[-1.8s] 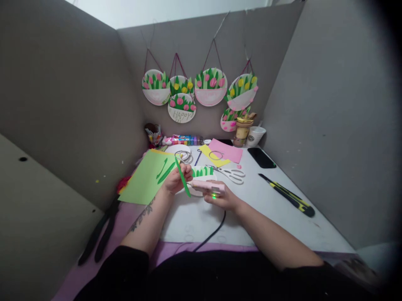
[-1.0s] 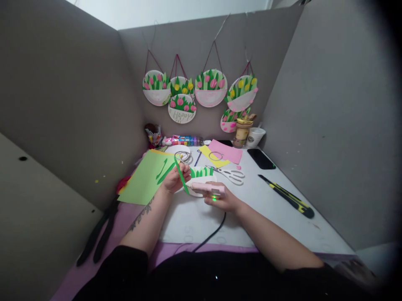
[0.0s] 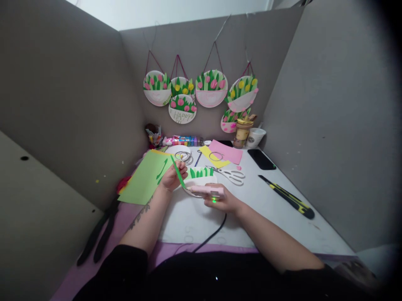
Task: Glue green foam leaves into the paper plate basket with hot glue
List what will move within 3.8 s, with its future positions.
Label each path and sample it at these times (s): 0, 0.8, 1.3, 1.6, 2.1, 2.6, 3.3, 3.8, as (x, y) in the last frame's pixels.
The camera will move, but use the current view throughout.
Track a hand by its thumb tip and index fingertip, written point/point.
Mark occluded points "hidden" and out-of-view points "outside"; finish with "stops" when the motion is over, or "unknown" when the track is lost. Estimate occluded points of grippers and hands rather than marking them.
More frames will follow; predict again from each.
pink hot glue gun: (210, 191) (223, 175) (229, 169) (232, 166) stops
white paper plate basket with leaves: (200, 180) (200, 180) (200, 181) (200, 174) stops
dark green foam leaf: (178, 174) (177, 169) (187, 180) (175, 170) (175, 166) (178, 167) (183, 165) (184, 164)
left hand: (181, 166)/(177, 169) (178, 163)/(175, 167) (189, 176)/(188, 178) (173, 164)/(172, 165) (175, 167)/(175, 170) (177, 168)/(176, 173) (183, 171)/(183, 174) (183, 170)/(184, 171)

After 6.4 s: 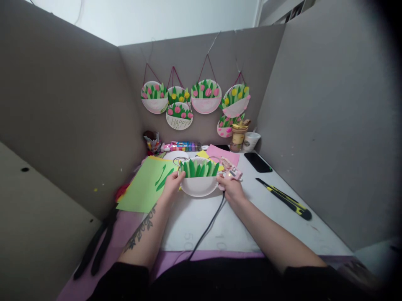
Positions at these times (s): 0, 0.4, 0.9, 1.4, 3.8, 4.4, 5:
pink hot glue gun: (231, 171) (232, 171) (233, 173) (232, 172) (216, 176) (212, 181) (207, 187)
white paper plate basket with leaves: (200, 176) (201, 175) (203, 172) (201, 172) (198, 187) stops
dark green foam leaf: (183, 168) (185, 166) (188, 160) (186, 161) hidden hidden hidden
light green foam leaf: hidden hidden hidden hidden (194, 181) (186, 181) (186, 183)
left hand: (185, 172)/(184, 178) (187, 173)/(184, 173) (196, 180)/(193, 174) (194, 180)/(191, 173) (201, 182)/(200, 185) (190, 176)/(188, 178) (192, 179)/(188, 180)
right hand: (217, 177)/(221, 174) (217, 176)/(223, 173) (218, 176)/(223, 172) (217, 176)/(222, 172) (205, 182)/(208, 182) unknown

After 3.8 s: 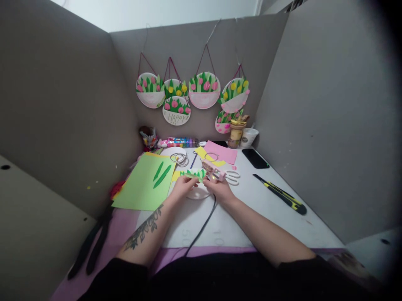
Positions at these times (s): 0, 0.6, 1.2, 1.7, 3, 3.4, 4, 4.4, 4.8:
pink hot glue gun: (214, 172) (210, 178) (205, 184) (204, 185) (204, 188) (203, 188) (228, 169) stops
light green foam leaf: (192, 177) (183, 178) (183, 179) (183, 180) (181, 177) (181, 176) (167, 173) (178, 178) (180, 165)
left hand: (198, 179)/(197, 182) (188, 173)/(185, 174) (190, 176)/(186, 177) (189, 173)/(185, 177) (186, 173)/(182, 173) (185, 172)/(182, 172) (166, 169)/(163, 172) (177, 176)/(175, 176) (176, 165)/(175, 172)

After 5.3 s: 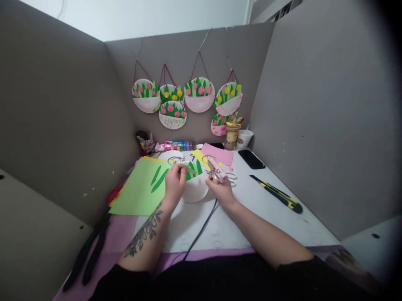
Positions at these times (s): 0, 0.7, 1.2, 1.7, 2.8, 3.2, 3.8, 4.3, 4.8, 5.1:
pink hot glue gun: (217, 171) (217, 173) (217, 173) (217, 172) (219, 171) (220, 171) (235, 164) stops
white paper plate basket with leaves: (192, 181) (193, 180) (193, 180) (193, 180) (194, 180) (195, 180) (204, 167) (205, 165) stops
dark green foam leaf: hidden hidden (172, 178) (172, 178) (173, 175) (175, 176) (186, 159) stops
light green foam leaf: (186, 167) (189, 166) (195, 169) hidden hidden hidden hidden hidden hidden hidden
left hand: (185, 168)/(185, 172) (186, 167)/(184, 174) (197, 172)/(196, 177) (200, 174)/(200, 179) (202, 172)/(200, 175) (204, 174)/(200, 177) (196, 172)/(195, 165) (191, 169)/(193, 165) (184, 171)/(186, 173) (186, 171)/(187, 173)

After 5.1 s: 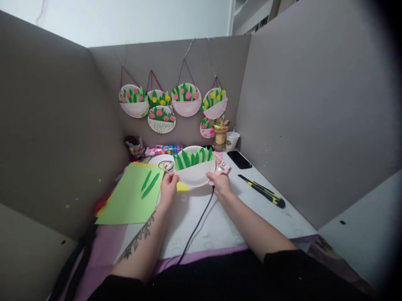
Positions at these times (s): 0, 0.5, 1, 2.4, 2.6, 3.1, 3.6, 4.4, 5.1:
left hand: (177, 175)/(177, 177) (173, 174)/(173, 174) (167, 172)/(168, 171) (171, 172)/(172, 172) (176, 175)/(175, 174) (174, 177)/(175, 179) (175, 176)/(175, 177) (178, 179)/(179, 183) (152, 187)/(146, 185)

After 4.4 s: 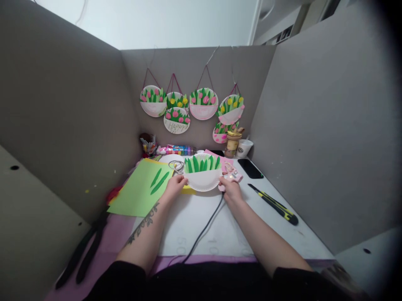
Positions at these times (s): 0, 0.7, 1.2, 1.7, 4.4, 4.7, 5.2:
pink hot glue gun: (231, 174) (231, 172) (229, 172) (229, 172) (208, 187) stops
white paper plate basket with leaves: (203, 172) (202, 173) (202, 174) (201, 174) (194, 191) stops
left hand: (187, 180)/(187, 183) (160, 184)/(155, 181) (148, 179)/(146, 178) (158, 176)/(153, 176) (192, 179)/(188, 180) stops
right hand: (219, 177)/(223, 175) (219, 177)/(223, 173) (219, 177)/(223, 174) (219, 177)/(223, 174) (202, 194)/(203, 188) (201, 195)/(201, 193) (201, 195)/(203, 195)

